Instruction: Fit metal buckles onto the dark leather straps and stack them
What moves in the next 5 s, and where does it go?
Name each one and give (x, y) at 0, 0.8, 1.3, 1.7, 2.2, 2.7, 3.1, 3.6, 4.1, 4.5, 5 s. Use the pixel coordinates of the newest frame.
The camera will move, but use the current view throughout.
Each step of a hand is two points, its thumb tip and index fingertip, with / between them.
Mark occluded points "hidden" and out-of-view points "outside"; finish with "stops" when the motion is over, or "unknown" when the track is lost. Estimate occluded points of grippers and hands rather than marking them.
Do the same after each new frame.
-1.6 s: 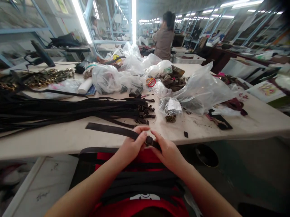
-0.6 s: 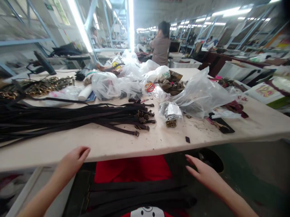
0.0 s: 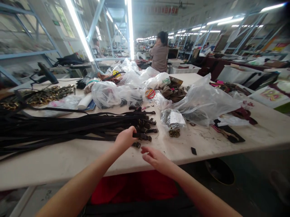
dark strap with buckle: (113, 133) (117, 159) (119, 176) (128, 163) (139, 162) (135, 155) (138, 157) (139, 165) (139, 163) (137, 165) (145, 177)
small brass clasp: hidden hidden hidden hidden hidden hidden (172, 139) (162, 145) (160, 154) (158, 158) (152, 173)

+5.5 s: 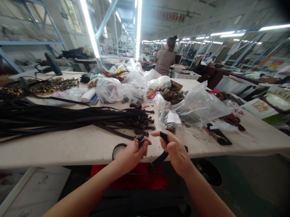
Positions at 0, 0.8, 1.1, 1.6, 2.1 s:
dark strap with buckle: (147, 162) (144, 144) (147, 145) (155, 144) (164, 158)
left hand: (149, 142)/(150, 146) (140, 141)/(146, 136) (141, 143)/(146, 138) (152, 143)/(147, 145) unknown
right hand: (165, 140)/(154, 138) (148, 141)/(147, 149) (150, 138)/(147, 141) (158, 140)/(155, 141) (182, 154)/(179, 157)

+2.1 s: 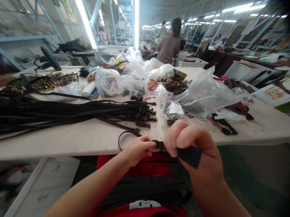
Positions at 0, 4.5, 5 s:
dark strap with buckle: (160, 146) (132, 188) hidden

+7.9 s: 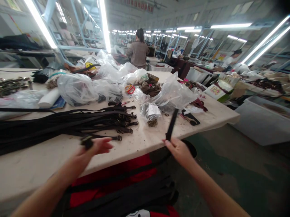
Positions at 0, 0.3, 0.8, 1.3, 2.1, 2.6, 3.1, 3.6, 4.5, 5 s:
dark strap with buckle: (131, 173) (123, 146) (121, 145) (116, 149) (116, 149) (119, 149) (120, 148) (124, 146) (120, 141) (118, 141)
small brass clasp: hidden hidden hidden hidden (153, 125) (150, 126) (147, 126) (133, 134) (131, 134) (130, 135)
right hand: (166, 143)/(164, 145) (134, 153)/(134, 152) (152, 123)/(153, 121) (154, 123)/(155, 123) (153, 122)/(155, 123) (151, 125)/(154, 126) (150, 127)/(151, 127) (135, 134)/(135, 134) (131, 137)/(134, 137) (130, 137)/(134, 138)

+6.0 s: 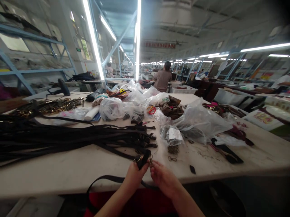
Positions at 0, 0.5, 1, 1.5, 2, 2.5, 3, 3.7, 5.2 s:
dark strap with buckle: (142, 162) (143, 161) (148, 167) (154, 168) (147, 171) (170, 207) (154, 166) (147, 172) (129, 187)
small brass clasp: (151, 162) (152, 161) (173, 163) (167, 159) (152, 166) (180, 204) hidden hidden hidden
small brass clasp: (149, 160) (149, 163) (155, 167) hidden hidden hidden hidden hidden hidden
left hand: (148, 163)/(149, 162) (149, 164)/(149, 166) (158, 165)/(156, 168) (158, 161)/(159, 169) (151, 161)/(151, 163) (150, 158)/(151, 158) (153, 164)/(158, 160) (152, 178)/(149, 167) (155, 182)/(153, 181)
right hand: (152, 163)/(151, 161) (151, 161)/(150, 162) (171, 162)/(170, 165) (166, 162)/(162, 160) (158, 167)/(151, 164) (188, 147)/(183, 150) (158, 163)/(155, 171) (159, 171)/(155, 170) (160, 170)/(157, 167)

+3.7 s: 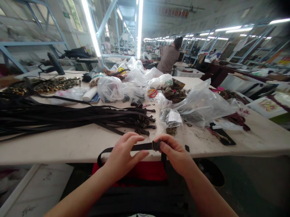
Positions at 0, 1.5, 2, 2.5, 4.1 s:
dark strap with buckle: (145, 146) (128, 159) (131, 163) (131, 159) (147, 151)
left hand: (150, 152)/(148, 143) (152, 156)/(150, 155) unknown
right hand: (157, 145)/(154, 145) (158, 146)/(155, 144) (160, 141)/(153, 138) (157, 154)/(155, 149) (165, 159)/(162, 155)

